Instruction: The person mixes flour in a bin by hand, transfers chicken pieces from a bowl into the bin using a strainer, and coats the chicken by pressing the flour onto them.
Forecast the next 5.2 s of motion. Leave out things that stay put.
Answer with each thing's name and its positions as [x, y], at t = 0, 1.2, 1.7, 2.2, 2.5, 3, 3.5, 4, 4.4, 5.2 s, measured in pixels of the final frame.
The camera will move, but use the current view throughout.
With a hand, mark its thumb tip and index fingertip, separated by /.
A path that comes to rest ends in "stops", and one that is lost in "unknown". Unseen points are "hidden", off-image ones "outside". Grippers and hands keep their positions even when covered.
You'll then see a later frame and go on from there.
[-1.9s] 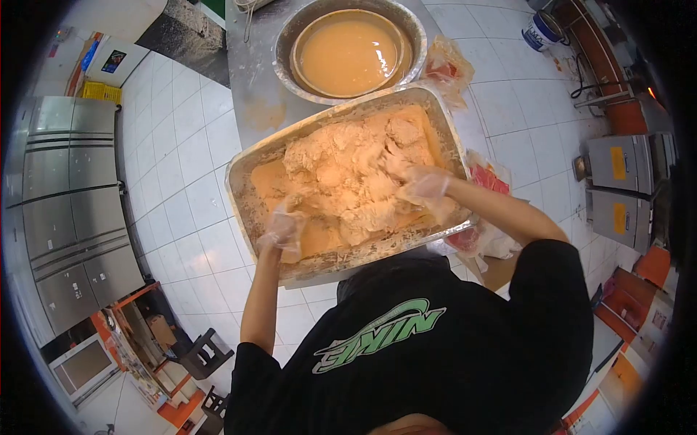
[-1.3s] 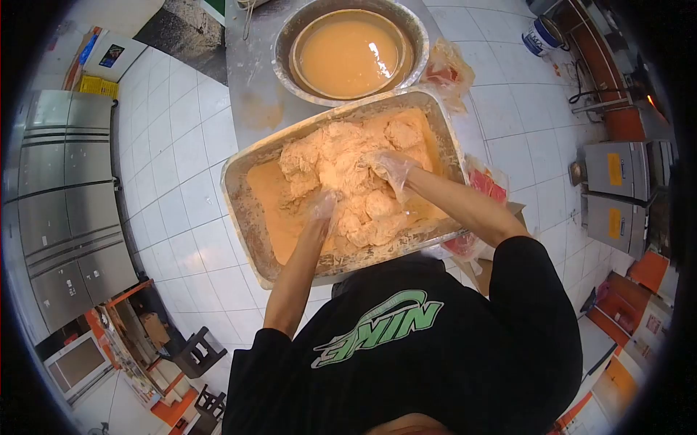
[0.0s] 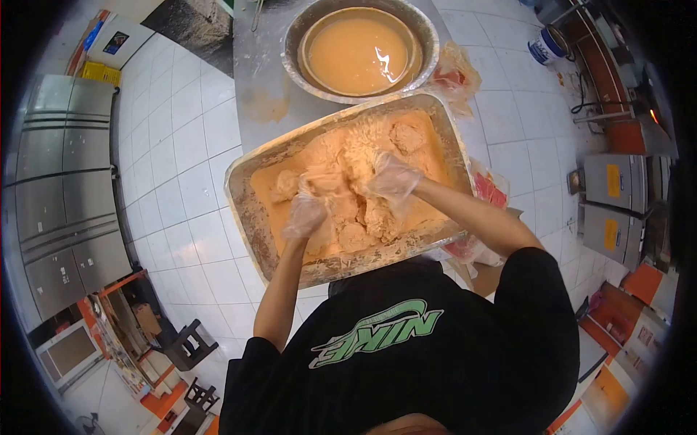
left hand: [322, 195]/[312, 180] [314, 175]/[314, 178] [339, 158]/[340, 158] [309, 181]/[303, 164] [336, 196]/[332, 187] [287, 230]/[282, 222] [290, 252]/[280, 240] [286, 259]/[281, 250] [293, 254]/[284, 243] [302, 218]/[298, 218]
right hand: [364, 171]/[363, 161] [386, 162]/[387, 151] [372, 151]/[379, 154] [379, 169]/[379, 147] [361, 201]/[361, 192] [349, 191]/[350, 177] [327, 194]/[330, 184] [336, 199]/[331, 181] [353, 170]/[355, 165] [380, 172]/[372, 171]

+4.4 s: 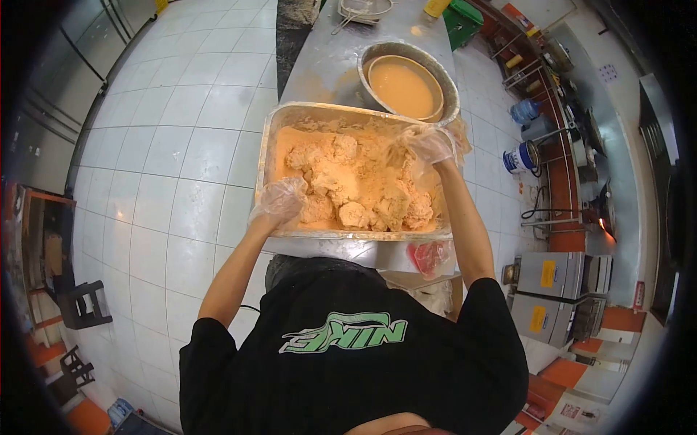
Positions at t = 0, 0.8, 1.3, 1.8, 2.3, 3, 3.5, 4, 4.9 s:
flour-coated chicken piece: [304, 158] [306, 157] [343, 149] [343, 158] [341, 160] hidden hidden hidden hidden
flour-coated chicken piece: hidden [410, 158] [412, 154] [381, 167] [385, 160] stops
left hand: [306, 197]/[298, 187] [319, 178]/[314, 177] [339, 149]/[337, 145] [340, 142]/[343, 140] [307, 139]/[306, 142] [353, 165]/[357, 158] [364, 159]/[365, 156] [330, 142]/[327, 136] [357, 160]/[356, 158]
right hand: [400, 143]/[399, 143] [424, 148]/[416, 147] [406, 151]/[403, 155] [389, 152]/[388, 149] [402, 161]/[409, 166] [404, 157]/[404, 161] [403, 163]/[403, 164] [410, 165]/[405, 164] [412, 177]/[407, 173]

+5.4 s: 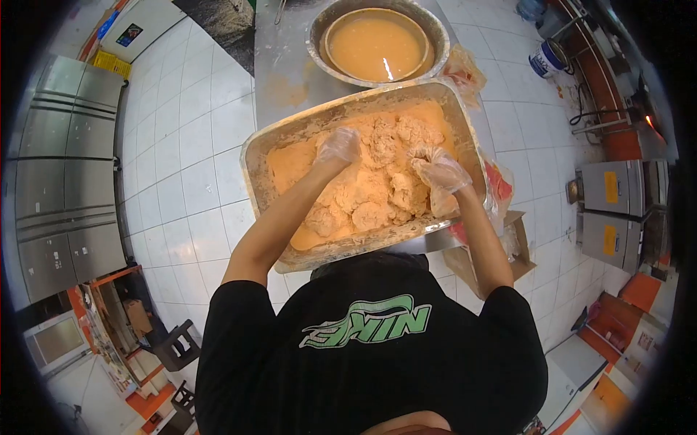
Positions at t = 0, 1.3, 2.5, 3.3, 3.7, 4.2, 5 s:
flour-coated chicken piece: [382, 142] [350, 158] [367, 152] [349, 157] hidden hidden hidden
left hand: [350, 142]/[349, 141] [281, 223]/[277, 210] [284, 221]/[279, 211] [321, 213]/[325, 210] [351, 186]/[361, 186] [327, 206]/[327, 202] [360, 218]/[358, 211]
right hand: [417, 163]/[413, 157] [351, 164]/[356, 152] [367, 135]/[359, 136] [423, 161]/[439, 160] [382, 185]/[390, 183] [403, 170]/[410, 159] [407, 193]/[398, 188]

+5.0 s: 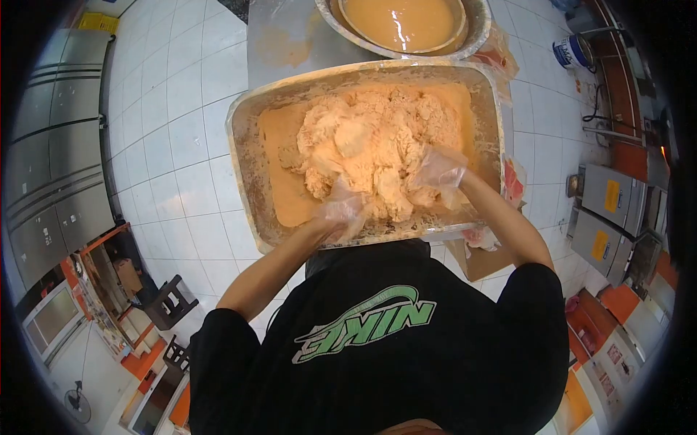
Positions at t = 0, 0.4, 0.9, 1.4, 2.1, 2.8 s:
left hand: [362, 200]/[359, 190] [296, 172]/[302, 167] [342, 158]/[349, 160] [290, 120]/[298, 123] [347, 132]/[350, 134] [347, 106]/[348, 112]
right hand: [418, 182]/[407, 173] [430, 176]/[434, 146] [397, 151]/[387, 148] [433, 151]/[438, 144] [395, 148]/[395, 139] [411, 98]/[403, 99]

